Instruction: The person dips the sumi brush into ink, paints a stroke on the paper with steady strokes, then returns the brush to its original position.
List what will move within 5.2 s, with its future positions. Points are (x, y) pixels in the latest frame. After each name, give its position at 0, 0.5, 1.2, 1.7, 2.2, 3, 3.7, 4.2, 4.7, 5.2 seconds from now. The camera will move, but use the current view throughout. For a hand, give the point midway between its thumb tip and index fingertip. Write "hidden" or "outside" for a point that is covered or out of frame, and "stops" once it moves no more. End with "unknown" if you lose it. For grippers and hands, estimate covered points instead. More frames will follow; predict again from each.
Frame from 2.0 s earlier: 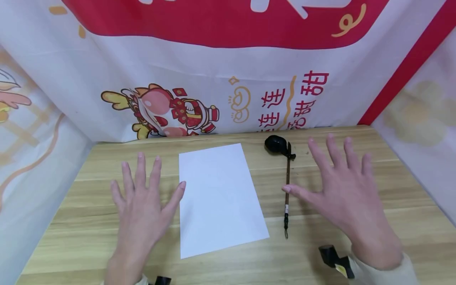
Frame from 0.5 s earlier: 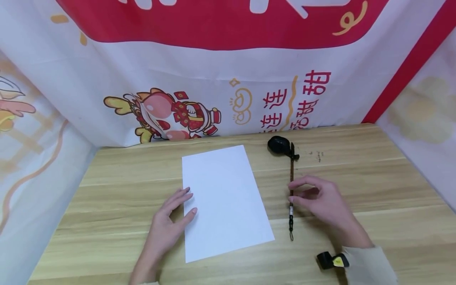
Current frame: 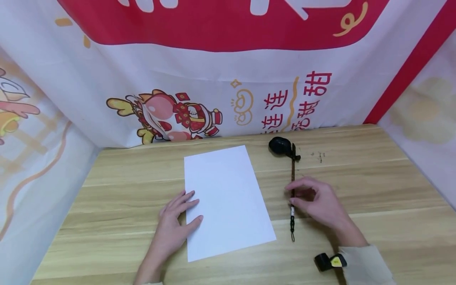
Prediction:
brown calligraphy brush: (293, 191) (293, 191) (291, 190) (291, 190) (290, 189) (291, 190) (299, 184) (300, 174) (292, 144) (298, 125)
right hand: (285, 194) (283, 195) (280, 200) (278, 197) (283, 197) (284, 197) (295, 178) (296, 168) (290, 139) (294, 123)

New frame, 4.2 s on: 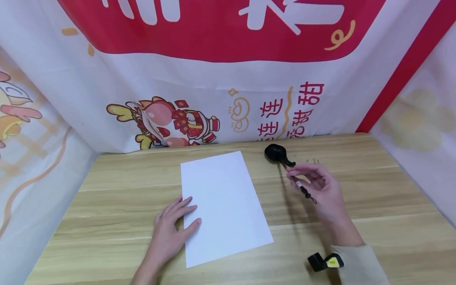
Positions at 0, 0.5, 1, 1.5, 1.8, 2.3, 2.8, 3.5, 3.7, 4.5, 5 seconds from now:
brown calligraphy brush: (294, 179) (287, 150) (292, 132) (291, 127) (291, 125) stops
right hand: (291, 173) (284, 145) (288, 130) (288, 118) (289, 117) (289, 119) (290, 120) (289, 121) (288, 122) (289, 120) (288, 117)

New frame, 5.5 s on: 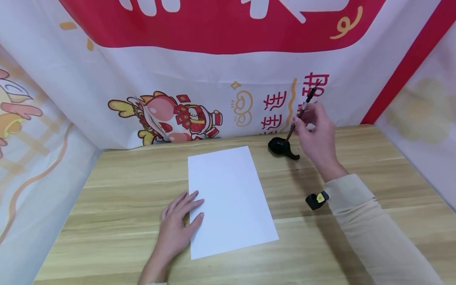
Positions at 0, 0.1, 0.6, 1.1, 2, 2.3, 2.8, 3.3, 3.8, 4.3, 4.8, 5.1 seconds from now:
brown calligraphy brush: (299, 118) (299, 118) (296, 117) (298, 115) (300, 116) (299, 119) (301, 119) (301, 118) (304, 116) (308, 120) (309, 118) (313, 120)
right hand: (294, 113) (294, 112) (291, 113) (294, 109) (295, 111) (293, 113) (297, 112) (298, 114) (302, 109) (308, 111) (312, 108) (313, 111)

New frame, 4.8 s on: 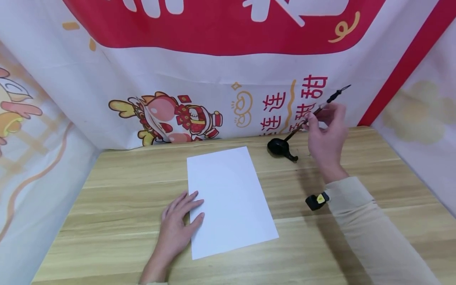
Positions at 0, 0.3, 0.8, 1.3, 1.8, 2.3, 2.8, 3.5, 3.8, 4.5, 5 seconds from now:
brown calligraphy brush: (309, 119) (312, 121) (305, 121) (301, 120) (297, 122) (290, 119) (292, 117) (290, 119) (290, 118) (297, 117) (302, 115)
right hand: (311, 109) (312, 112) (307, 113) (301, 114) (293, 117) (286, 114) (288, 112) (285, 113) (287, 111) (294, 109) (300, 108)

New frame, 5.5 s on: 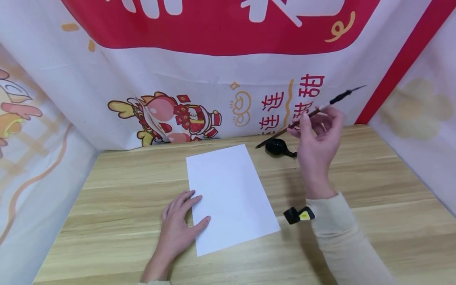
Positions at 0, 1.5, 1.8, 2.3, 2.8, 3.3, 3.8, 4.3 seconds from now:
brown calligraphy brush: (305, 118) (234, 161) (235, 162) (233, 163) (226, 166) (223, 169) stops
right hand: (306, 110) (239, 156) (237, 158) (231, 160) (223, 163) (220, 164) stops

